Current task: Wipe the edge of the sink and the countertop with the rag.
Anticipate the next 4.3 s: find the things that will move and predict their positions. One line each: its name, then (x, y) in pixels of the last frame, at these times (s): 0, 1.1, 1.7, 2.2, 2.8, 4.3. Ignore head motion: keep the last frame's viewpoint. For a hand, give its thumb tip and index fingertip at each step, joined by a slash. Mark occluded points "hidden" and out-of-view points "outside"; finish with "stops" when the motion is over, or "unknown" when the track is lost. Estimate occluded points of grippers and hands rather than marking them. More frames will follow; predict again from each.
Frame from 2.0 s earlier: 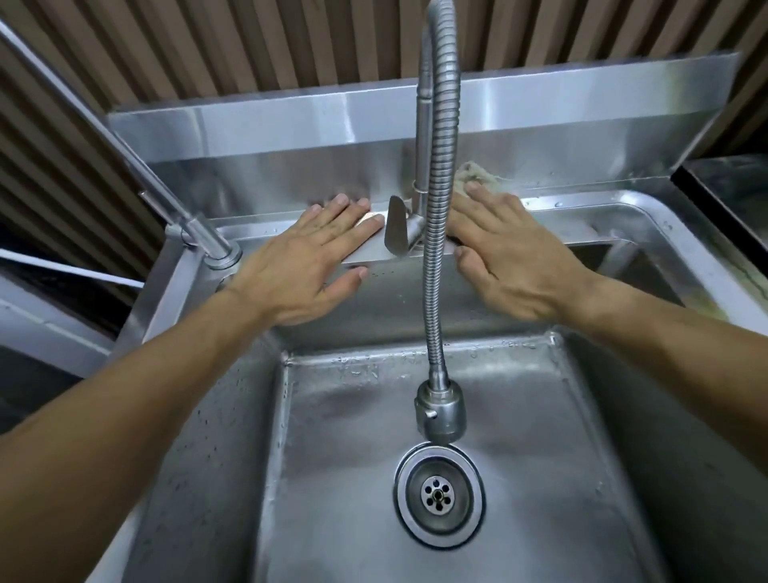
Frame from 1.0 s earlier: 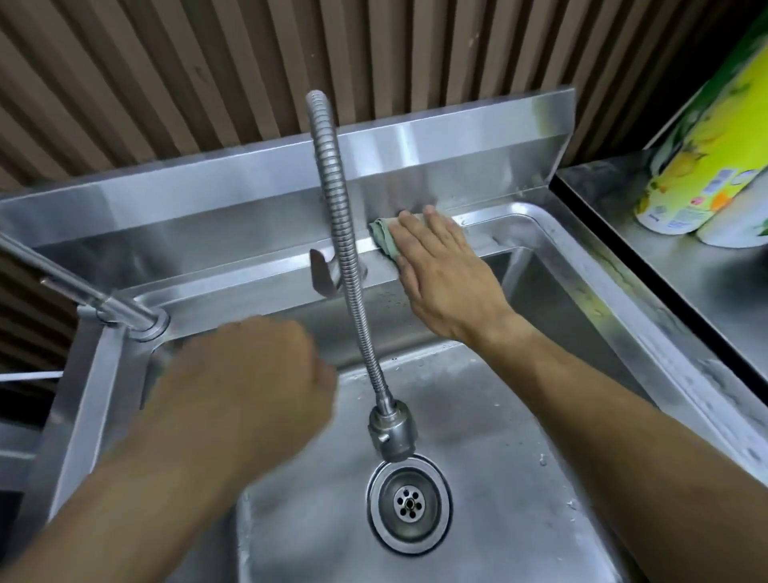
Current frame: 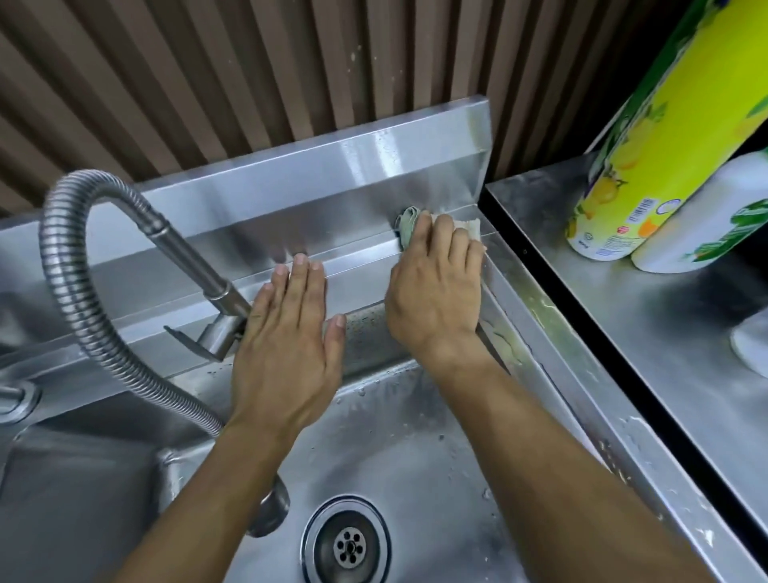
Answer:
pale green rag: (434, 228) (420, 246) (465, 229) (450, 232) (452, 231) (501, 314)
left hand: (336, 314)/(312, 264) (345, 310)/(324, 258) (367, 284)/(370, 240) (378, 292)/(376, 248) (378, 294)/(375, 249) (492, 263)/(512, 230)
right hand: (410, 263)/(436, 217) (376, 275)/(415, 221) (409, 230)/(461, 205) (425, 231)/(473, 201) (431, 227)/(480, 199) (489, 317)/(530, 277)

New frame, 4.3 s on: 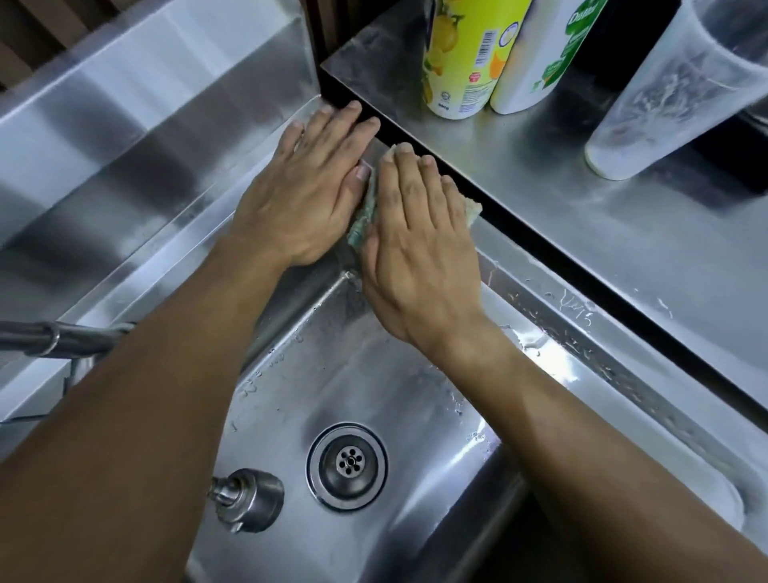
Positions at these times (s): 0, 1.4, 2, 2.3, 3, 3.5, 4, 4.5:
pale green rag: (390, 216) (457, 245) (514, 293) (573, 342) (646, 404) (720, 473) outside (766, 504)
left hand: (361, 163)/(369, 115) (355, 190)/(352, 136) (476, 268)/(497, 210) (477, 270)/(494, 210) (546, 331)/(569, 270) (585, 363)/(591, 287) (619, 395)/(627, 318) (620, 397)/(626, 319)
right hand: (380, 225)/(404, 165) (445, 267)/(469, 208) (507, 308)/(536, 250) (557, 366)/(586, 299) (648, 448)/(637, 357) (735, 510)/(708, 423) outside/(749, 476) outside/(756, 445)

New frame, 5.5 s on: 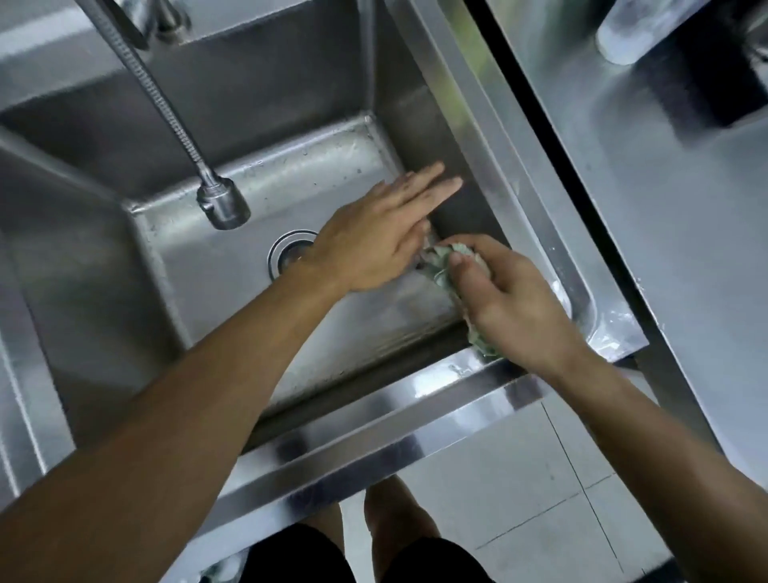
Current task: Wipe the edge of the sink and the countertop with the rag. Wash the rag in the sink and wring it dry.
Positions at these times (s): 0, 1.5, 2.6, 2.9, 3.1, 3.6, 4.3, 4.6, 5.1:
pale green rag: (458, 282) (284, 256) (243, 257) (272, 268) (267, 289) (223, 243) (227, 257) (239, 274) (259, 297)
left hand: (425, 223)/(451, 182) (121, 128)/(61, 38) (235, 228)/(255, 237) (245, 242)/(266, 251) (241, 242)/(259, 262) (140, 97)/(166, 115) (127, 36)/(120, 32) (197, 201)/(250, 254) (257, 335)/(261, 311)
right hand: (456, 256)/(437, 257) (281, 267)/(266, 252) (253, 233)/(258, 247) (266, 234)/(273, 255) (243, 267)/(262, 276) (240, 259)/(209, 240) (235, 267)/(214, 245) (244, 272)/(212, 257) (266, 283)/(251, 268)

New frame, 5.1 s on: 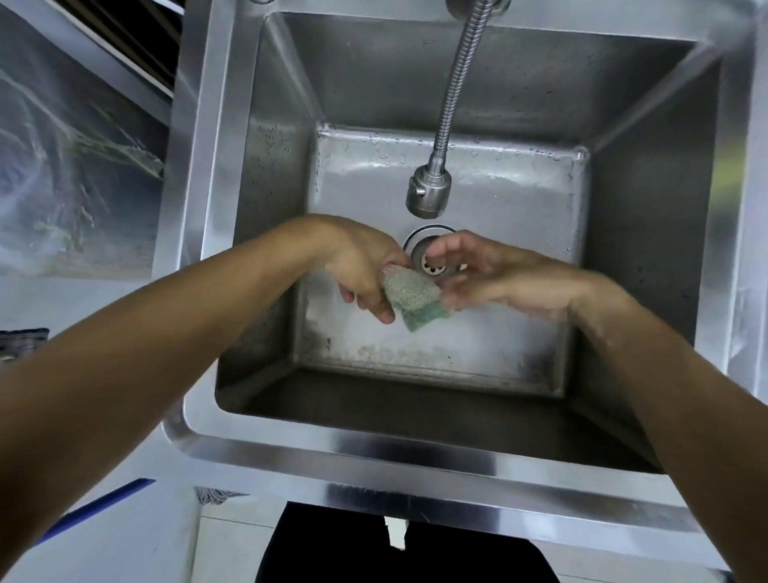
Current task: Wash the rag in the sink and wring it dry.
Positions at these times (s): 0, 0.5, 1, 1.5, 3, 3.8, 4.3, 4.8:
pale green rag: (414, 296) (404, 271) (412, 288) (434, 267) (415, 282) (413, 295) (416, 294) (436, 273)
left hand: (389, 323)/(400, 301) (378, 253)/(403, 243) (398, 312)/(394, 304) (397, 259)/(413, 238) (378, 261)/(393, 252) (401, 305)/(395, 297) (404, 303)/(399, 296) (393, 251)/(415, 247)
right hand: (442, 301)/(421, 266) (379, 313)/(405, 302) (423, 296)/(421, 287) (413, 285)/(412, 287) (396, 324)/(419, 321) (422, 305)/(423, 300) (428, 302)/(427, 294) (418, 308)/(418, 319)

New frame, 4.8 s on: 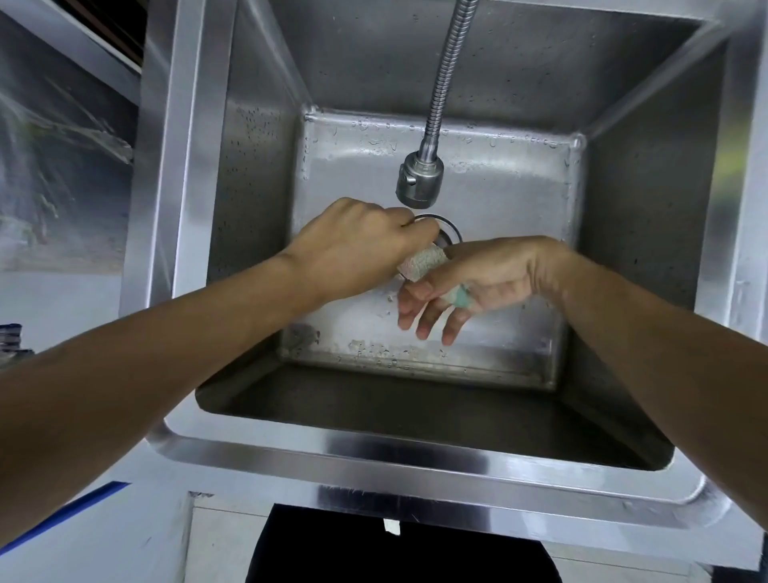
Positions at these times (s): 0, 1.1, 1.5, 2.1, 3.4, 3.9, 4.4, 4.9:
pale green rag: (427, 267) (407, 287) (415, 271) (413, 260) (400, 290) (411, 274) (402, 242) (407, 280)
left hand: (382, 243)/(405, 239) (389, 293)/(387, 289) (408, 295)/(406, 278) (414, 263)/(393, 256) (372, 286)/(380, 281) (341, 231)/(348, 247) (388, 196)/(398, 200) (401, 264)/(397, 247)
right hand: (408, 304)/(408, 314) (414, 303)/(414, 311) (405, 295)/(409, 270) (424, 229)/(419, 239) (431, 286)/(445, 271) (475, 258)/(468, 240) (420, 231)/(431, 204) (445, 267)/(451, 237)

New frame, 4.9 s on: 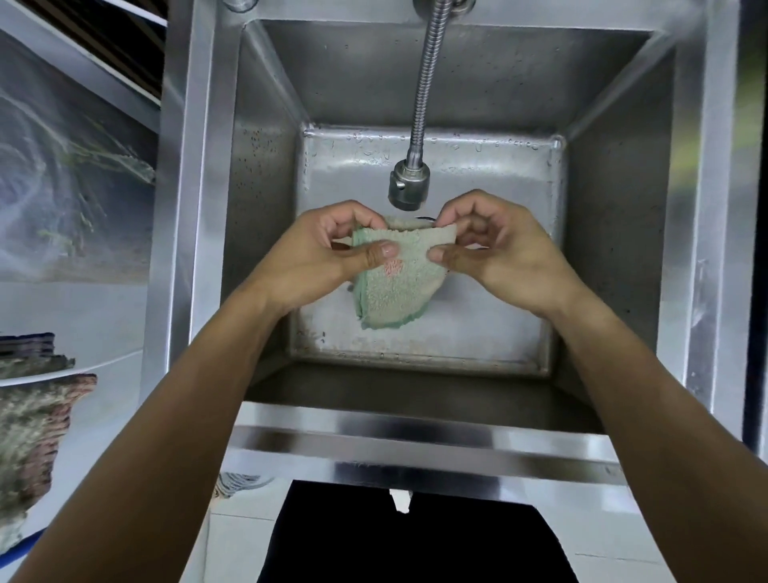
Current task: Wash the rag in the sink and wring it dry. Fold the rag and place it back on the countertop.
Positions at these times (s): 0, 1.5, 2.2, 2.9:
pale green rag: (398, 272) outside outside outside
left hand: (392, 257)/(389, 243) outside outside outside
right hand: (432, 258)/(435, 231) outside outside outside

